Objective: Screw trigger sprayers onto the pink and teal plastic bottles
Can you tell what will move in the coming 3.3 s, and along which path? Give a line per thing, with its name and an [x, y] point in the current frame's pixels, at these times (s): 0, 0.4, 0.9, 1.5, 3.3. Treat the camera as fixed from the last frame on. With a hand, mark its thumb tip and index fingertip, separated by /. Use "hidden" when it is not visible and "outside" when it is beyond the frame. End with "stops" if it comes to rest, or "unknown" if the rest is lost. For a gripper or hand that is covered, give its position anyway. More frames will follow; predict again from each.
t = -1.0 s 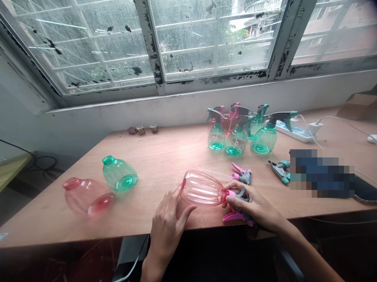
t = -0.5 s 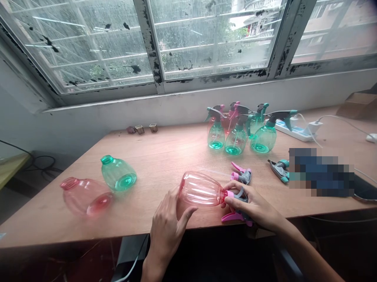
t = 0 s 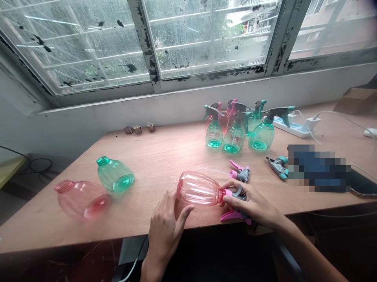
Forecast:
translucent pink plastic bottle: [199, 189] [198, 188] [196, 187] [196, 189] [188, 219]
pink and grey trigger sprayer: [236, 202] [237, 200] [239, 200] [238, 201] [246, 193]
left hand: [190, 205]/[181, 185] [189, 203]/[181, 188] [188, 201]/[179, 187] [186, 203]/[177, 185] [180, 239]/[159, 203]
right hand: [222, 196]/[220, 193] [222, 198]/[222, 193] [225, 195]/[222, 194] [224, 198]/[220, 195] [251, 188]/[247, 186]

